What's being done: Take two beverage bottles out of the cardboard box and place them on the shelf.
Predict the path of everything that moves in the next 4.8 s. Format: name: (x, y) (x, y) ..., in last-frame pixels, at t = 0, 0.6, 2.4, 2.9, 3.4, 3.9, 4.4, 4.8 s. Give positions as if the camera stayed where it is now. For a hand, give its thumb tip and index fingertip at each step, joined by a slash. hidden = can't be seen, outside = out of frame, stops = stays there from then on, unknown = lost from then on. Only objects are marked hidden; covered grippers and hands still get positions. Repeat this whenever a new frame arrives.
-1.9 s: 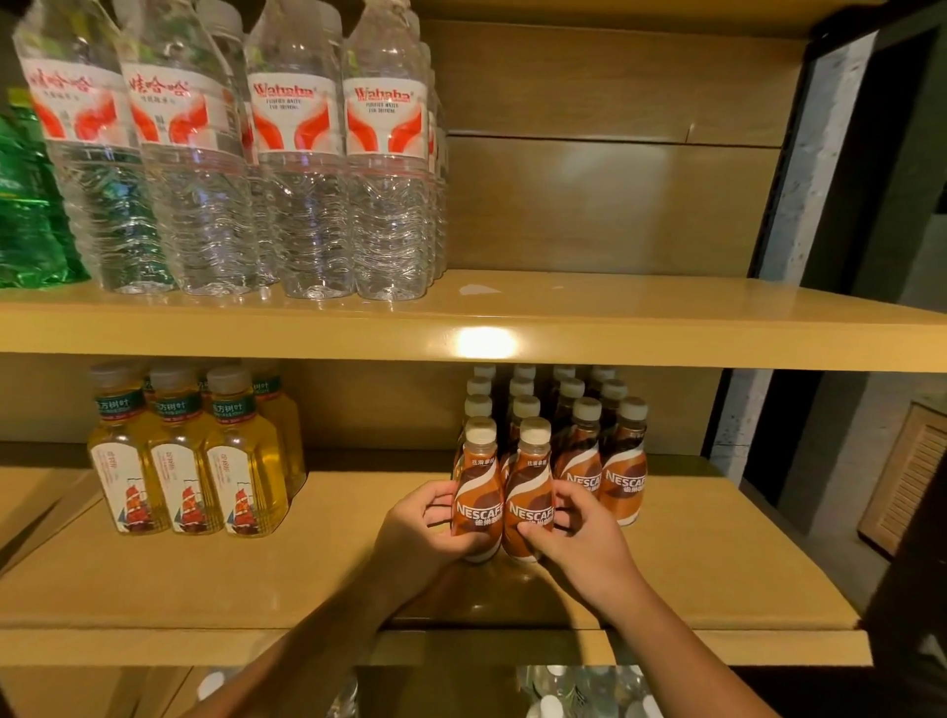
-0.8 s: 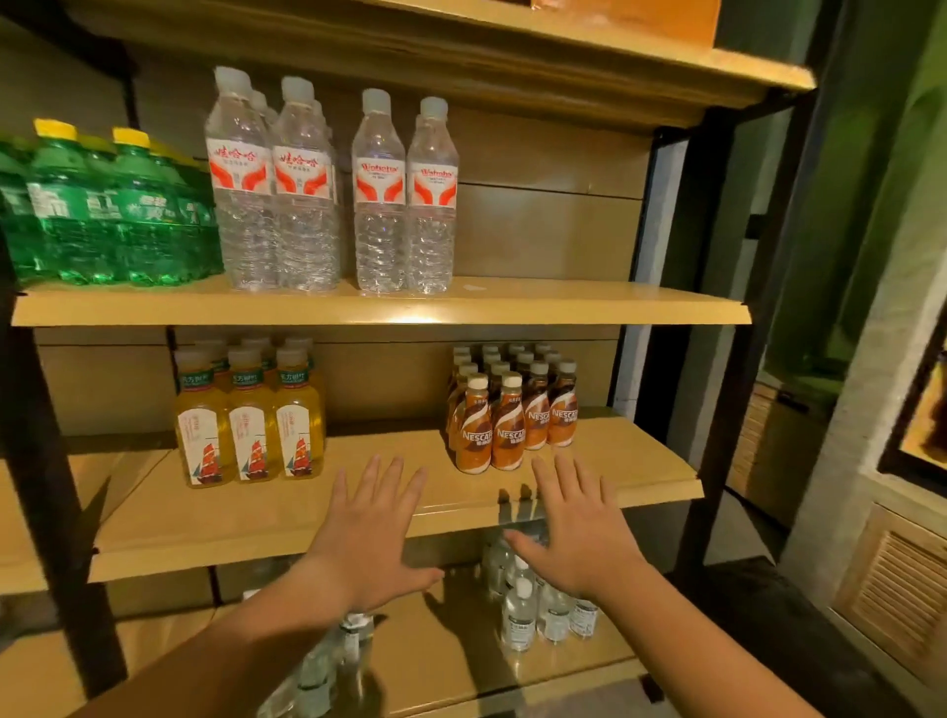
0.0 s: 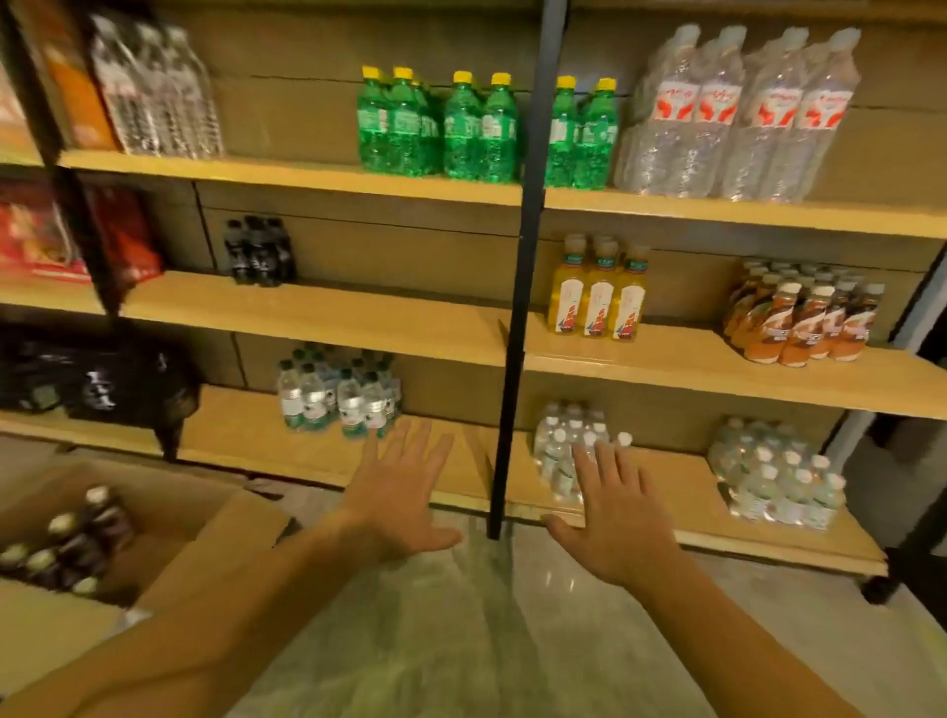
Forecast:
brown Nescafe coffee bottle: (77, 546) hidden (65, 520) (68, 529) (52, 488) outside outside (55, 269)
brown Nescafe coffee bottle: (108, 520) hidden (96, 503) (94, 513) (91, 482) (44, 393) (10, 300) (94, 270)
left hand: (467, 527)/(449, 426) (29, 552)/(44, 471) (89, 531)/(54, 547) (84, 547)/(59, 554) (80, 511)/(62, 509) (28, 441)/outside (37, 359)/(9, 338) (175, 305)/(163, 296)
right hand: (543, 506)/(578, 440) (170, 509)/(226, 447) (101, 537)/(114, 500) (89, 537)/(110, 511) (87, 505)/(97, 484) (52, 435)/(60, 402) (87, 355)/(102, 318) (242, 338)/(263, 300)

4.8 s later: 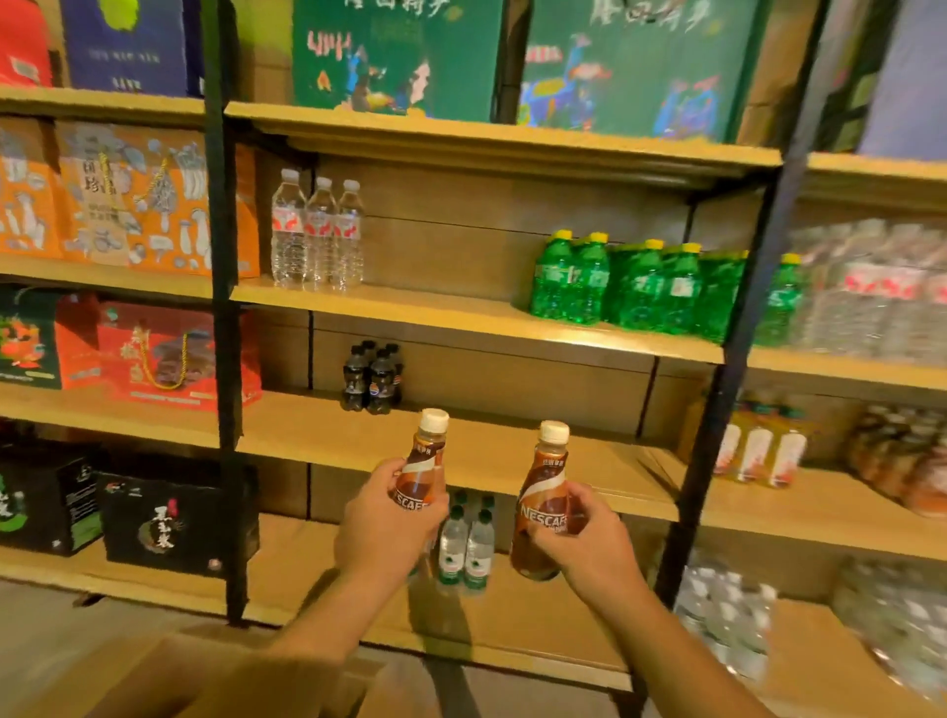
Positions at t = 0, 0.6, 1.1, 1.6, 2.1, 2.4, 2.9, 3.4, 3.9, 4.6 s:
brown Nescafe coffee bottle: (419, 477) (905, 510) outside outside outside outside outside outside outside outside
brown Nescafe coffee bottle: (542, 502) outside outside outside outside outside outside outside outside outside
left hand: (450, 487)/(422, 472) (917, 532)/(887, 507) outside outside outside outside outside outside outside outside
right hand: (528, 529)/(557, 485) outside outside outside outside outside outside outside outside outside

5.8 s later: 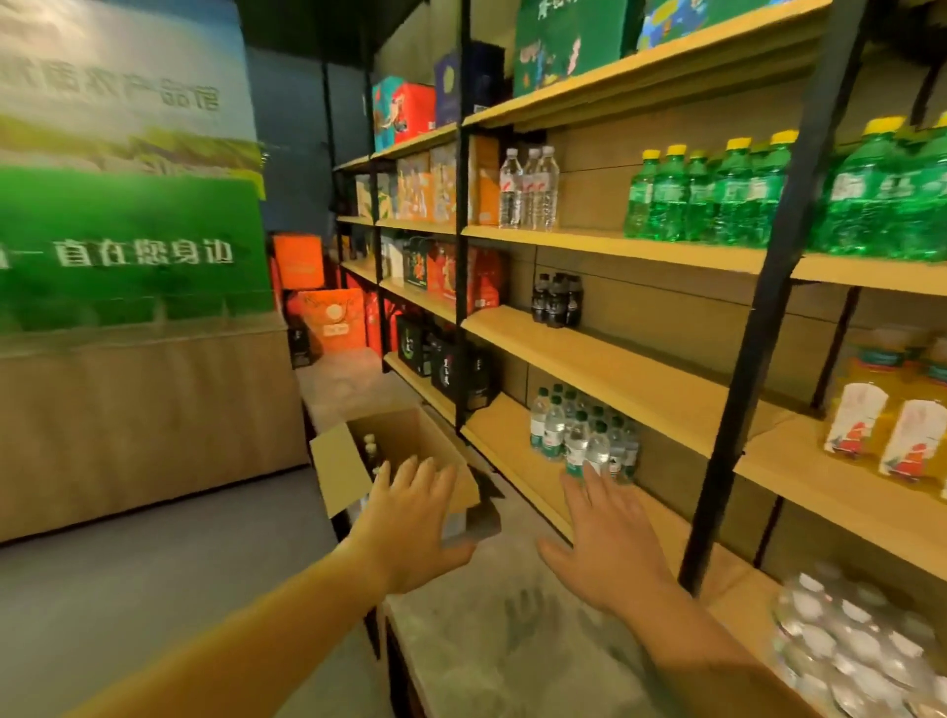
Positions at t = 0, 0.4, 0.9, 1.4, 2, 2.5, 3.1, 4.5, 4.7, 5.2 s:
brown Nescafe coffee bottle: (374, 462) (374, 462) (374, 462) (371, 454) (370, 485) (381, 465) (395, 369) (759, 386) (935, 459) outside
brown Nescafe coffee bottle: hidden (377, 482) (377, 482) (377, 482) (379, 483) (402, 470) (424, 367) (892, 494) outside outside
left hand: (482, 537)/(457, 460) (372, 447)/(346, 409) (351, 416)/(341, 386) (380, 438)/(366, 434) (382, 471)/(371, 471) (390, 453)/(381, 454) (398, 364)/(397, 355) (757, 390)/(773, 376) outside outside
right hand: (535, 523)/(561, 460) (433, 440)/(452, 399) (404, 424)/(425, 401) (394, 459)/(411, 443) (369, 478)/(367, 483) (393, 483)/(395, 471) (420, 377)/(424, 363) (881, 498)/(910, 485) outside outside

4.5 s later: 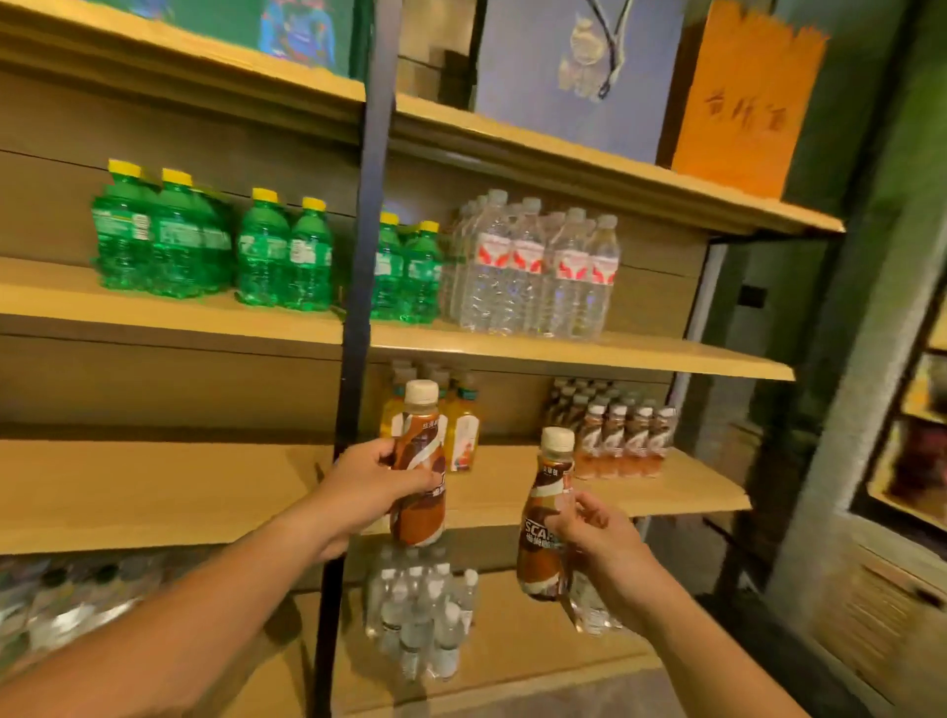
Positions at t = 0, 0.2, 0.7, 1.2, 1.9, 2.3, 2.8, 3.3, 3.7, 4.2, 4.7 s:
brown Nescafe coffee bottle: (419, 466) (517, 471) (585, 447) (591, 452) (594, 455) (597, 455) (601, 454) (605, 455) (605, 455) (605, 455) hidden
brown Nescafe coffee bottle: (546, 517) (641, 518) (679, 459) (631, 454) (630, 453) (623, 454) (622, 454) (629, 453) (629, 453) (629, 453) hidden
left hand: (442, 478)/(434, 455) (541, 483)/(533, 467) (608, 455)/(594, 444) (609, 463)/(599, 455) (616, 482)/(587, 461) (614, 486)/(587, 461) (621, 481)/(591, 462) (626, 492)/(583, 439) (650, 528)/(603, 467) outside/(408, 630) outside
right hand: (546, 524)/(541, 503) (639, 521)/(629, 500) (677, 463)/(673, 452) (629, 458)/(627, 445) (629, 478)/(634, 457) (631, 480)/(628, 460) (631, 480)/(628, 457) (648, 479)/(649, 444) (664, 519)/(665, 467) (555, 692)/(516, 575) outside

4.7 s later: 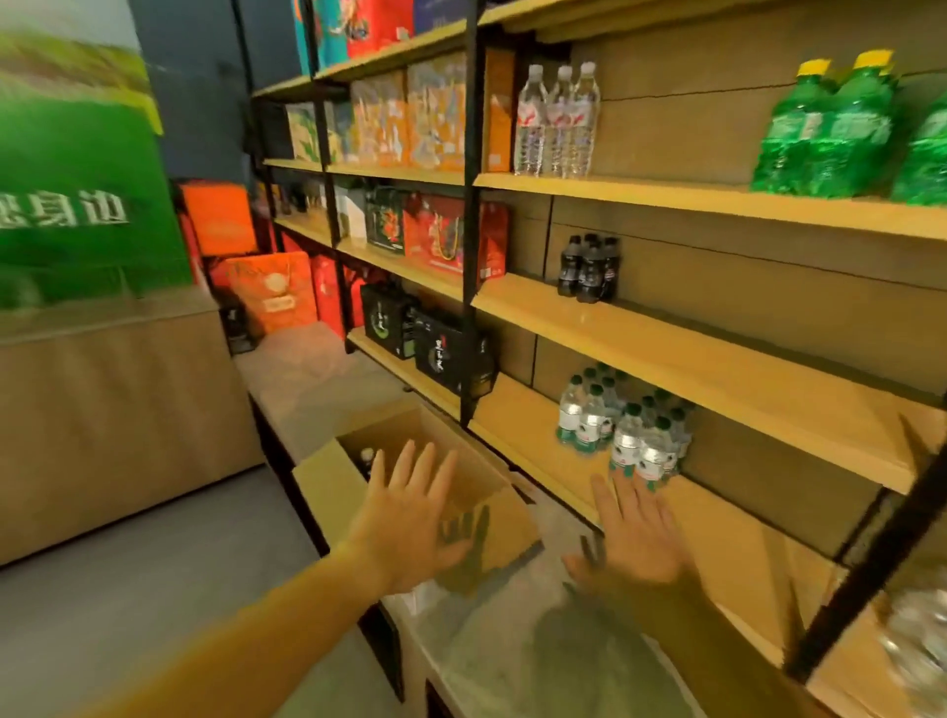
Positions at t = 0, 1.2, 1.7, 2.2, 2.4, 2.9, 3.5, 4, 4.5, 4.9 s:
brown Nescafe coffee bottle: (368, 460) (371, 468) (366, 480) (367, 479) (374, 462) (388, 408) (422, 316) (548, 301) outside outside
brown Nescafe coffee bottle: hidden (417, 539) (418, 534) (416, 527) (421, 498) (433, 396) (465, 294) (588, 290) outside hidden
left hand: (478, 536)/(454, 452) (398, 462)/(362, 461) (383, 464)/(370, 469) (384, 462)/(372, 465) (389, 448)/(379, 448) (398, 395)/(393, 385) (426, 303)/(428, 290) (548, 287)/(557, 270) outside unknown
right hand: (560, 538)/(596, 469) (435, 506)/(425, 474) (434, 550)/(413, 557) (419, 546)/(411, 555) (426, 529)/(410, 523) (432, 423)/(430, 418) (463, 308)/(467, 299) (596, 304)/(602, 292) outside unknown

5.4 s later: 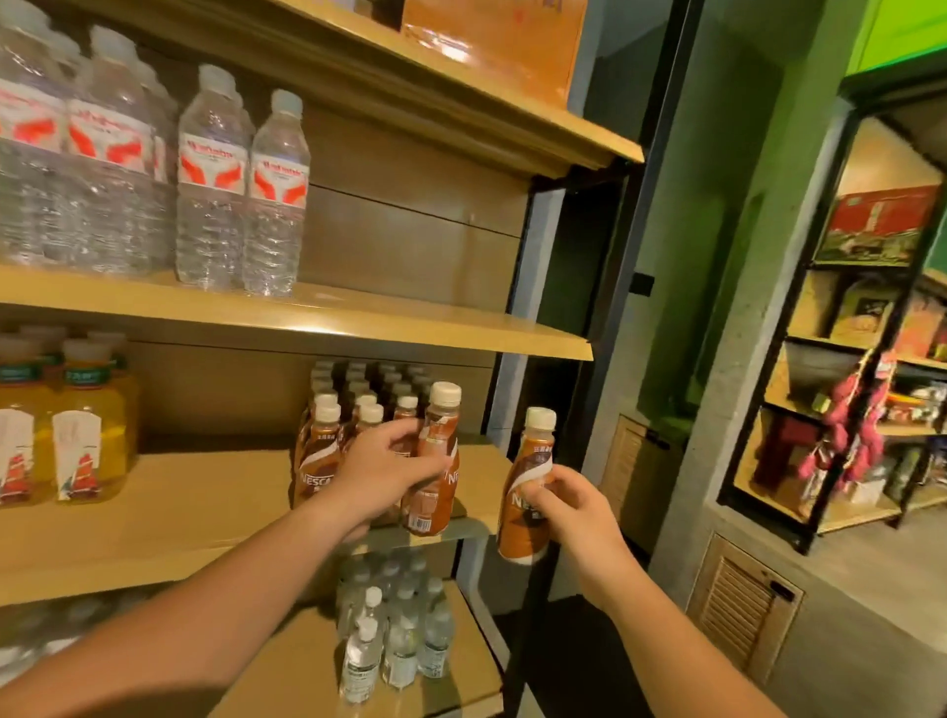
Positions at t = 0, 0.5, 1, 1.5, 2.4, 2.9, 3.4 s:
brown Nescafe coffee bottle: (432, 460) (447, 452) (429, 458) (421, 452) stops
brown Nescafe coffee bottle: (527, 489) (494, 452) (459, 460) (451, 461) stops
left hand: (448, 461)/(443, 430) (463, 449)/(443, 419) (445, 463)/(423, 438) (438, 456)/(410, 435) (433, 474)/(416, 433) (434, 469)/(406, 445) (435, 470)/(406, 447)
right hand: (527, 485)/(528, 466) (491, 449)/(489, 438) (458, 464)/(453, 449) (452, 467)/(446, 451) (445, 469)/(444, 458) stops

